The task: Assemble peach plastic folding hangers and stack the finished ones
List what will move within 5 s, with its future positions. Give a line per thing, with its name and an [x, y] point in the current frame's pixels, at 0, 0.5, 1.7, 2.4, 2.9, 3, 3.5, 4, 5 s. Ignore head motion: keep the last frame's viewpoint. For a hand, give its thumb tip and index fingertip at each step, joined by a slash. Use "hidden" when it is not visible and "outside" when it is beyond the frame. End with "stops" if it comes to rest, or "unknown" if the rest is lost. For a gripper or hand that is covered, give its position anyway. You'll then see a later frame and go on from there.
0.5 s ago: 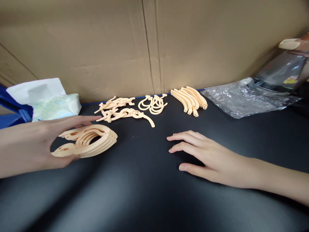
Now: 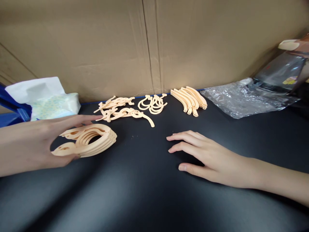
peach hanger hook: hidden hidden hidden hidden hidden hidden hidden [153, 105] [163, 162]
peach hanger end piece with clip: [143, 117] [143, 117] [164, 135] [153, 168] [158, 153] hidden hidden hidden [149, 170]
peach hanger end piece with clip: hidden hidden [170, 116] [176, 149] [166, 158] [166, 160] [153, 175] [144, 185] [152, 166]
right hand: [181, 167]/[171, 156] [170, 153]/[164, 143] [172, 121]/[173, 122] [182, 148]/[179, 149] [174, 165]/[171, 157] [174, 150]/[171, 147] [154, 105]/[156, 108] [157, 103]/[160, 108] [169, 167]/[169, 163]

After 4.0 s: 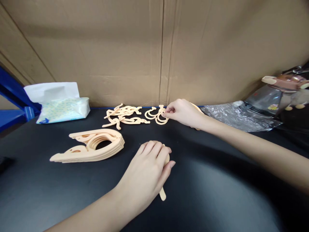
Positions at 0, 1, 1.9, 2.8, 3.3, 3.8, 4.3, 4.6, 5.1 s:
peach hanger hook: [162, 116] [172, 169] [182, 173] [182, 173] [182, 173] [180, 174] [176, 165] [175, 165] [175, 146]
curved peach hanger arm: hidden hidden hidden [178, 132] [165, 140] [168, 143] stops
curved peach hanger arm: hidden hidden hidden [179, 128] [167, 136] [171, 138] stops
peach hanger end piece with clip: hidden [161, 176] [173, 177] stops
peach hanger end piece with clip: [161, 188] [165, 171] [176, 183] stops
left hand: [171, 160]/[172, 158] [157, 158]/[174, 155] [160, 159]/[174, 155] [155, 156]/[172, 138] [149, 149]/[151, 126] [151, 143]/[154, 127] [155, 145]/[164, 139] [171, 162]/[174, 159] [166, 153]/[163, 161]
right hand: [166, 115]/[167, 119] [178, 175]/[177, 172] [184, 109]/[191, 110] [175, 133]/[182, 129] [164, 143]/[170, 136] [174, 165]/[180, 163] [185, 164]/[186, 170] [184, 162]/[185, 169] [184, 162]/[194, 169]

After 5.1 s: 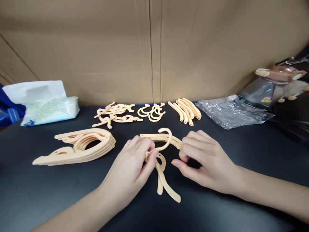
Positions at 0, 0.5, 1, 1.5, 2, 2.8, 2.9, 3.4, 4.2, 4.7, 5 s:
peach hanger hook: [165, 143] [177, 150] [190, 129] [193, 128] [190, 129] [192, 129] [192, 129] [193, 131] [191, 132] [192, 131] [190, 133]
curved peach hanger arm: [160, 140] [160, 140] [160, 140] [165, 139] [166, 142] [164, 148] [164, 148] [164, 148] [164, 148] [165, 156] [159, 170]
curved peach hanger arm: [161, 135] [161, 135] [161, 135] [161, 135] [167, 137] [166, 136] [167, 140] [167, 141] [164, 147] stops
peach hanger end piece with clip: [160, 177] [160, 177] [168, 176] [179, 190] stops
peach hanger end piece with clip: [164, 182] [164, 182] [172, 185] [189, 199] stops
left hand: [156, 151]/[154, 159] [158, 159]/[160, 168] [156, 156]/[155, 156] [153, 150]/[162, 140] [155, 149]/[161, 143] [152, 146]/[156, 143] [152, 146]/[155, 145] [156, 151]/[158, 147] [150, 149]/[158, 147] [159, 153]/[152, 158] [174, 175]/[146, 172]
right hand: [174, 159]/[185, 165] [174, 149]/[177, 165] [187, 118]/[188, 132] [190, 116]/[190, 127] [187, 119]/[188, 132] [187, 119]/[189, 132] [186, 119]/[189, 133] [187, 118]/[187, 133] [185, 120]/[187, 134] [185, 123]/[189, 133] [184, 124]/[185, 137]

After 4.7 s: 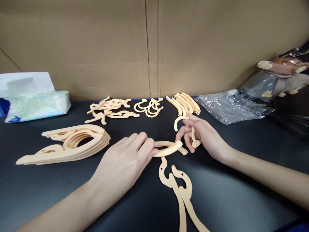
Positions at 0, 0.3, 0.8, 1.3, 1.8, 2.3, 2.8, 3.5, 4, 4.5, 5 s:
peach hanger hook: [191, 126] [188, 128] [184, 131] [178, 133] [178, 132] [171, 147] [170, 146] [172, 133] [174, 130] stops
curved peach hanger arm: [162, 153] [155, 169] [169, 163] [154, 166] [138, 164] [140, 165] [134, 165] [133, 164] [135, 162] [139, 162] [138, 162]
left hand: [155, 151]/[148, 155] [171, 173]/[141, 170] [166, 169]/[169, 154] [166, 165]/[149, 169] [154, 162]/[165, 152] [172, 178]/[158, 173] [170, 173]/[164, 168] [162, 165]/[163, 167] [158, 161]/[157, 167] [159, 163]/[158, 169] [160, 161]/[159, 164]
right hand: [183, 119]/[188, 129] [182, 119]/[183, 134] [178, 125]/[171, 131] [173, 143]/[168, 127] [176, 134]/[167, 121] [171, 147]/[170, 150] [171, 148]/[162, 155] [168, 154]/[166, 157] [167, 163]/[165, 154] [168, 155]/[166, 153] [168, 153]/[165, 151]

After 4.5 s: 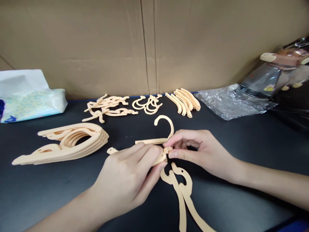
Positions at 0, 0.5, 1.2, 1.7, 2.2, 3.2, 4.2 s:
peach hanger hook: [171, 126] [171, 127] [172, 129] [173, 132] [173, 131] [167, 122] [165, 117]
curved peach hanger arm: [138, 160] [137, 160] [137, 159] [136, 159] [135, 159] [125, 151] [124, 150]
curved peach hanger arm: [158, 140] [158, 140] [158, 140] [158, 140] [158, 140] [167, 140] [174, 126]
left hand: [158, 161]/[158, 167] [159, 159]/[158, 162] [164, 161]/[155, 170] [164, 160]/[157, 166] [161, 161]/[161, 163] [153, 146]/[156, 137] [150, 144]/[152, 136]
right hand: [167, 153]/[165, 151] [167, 151]/[164, 149] [166, 157]/[166, 155] [167, 160]/[167, 158] [168, 159]/[173, 157] [175, 150]/[181, 142] [177, 135]/[177, 133]

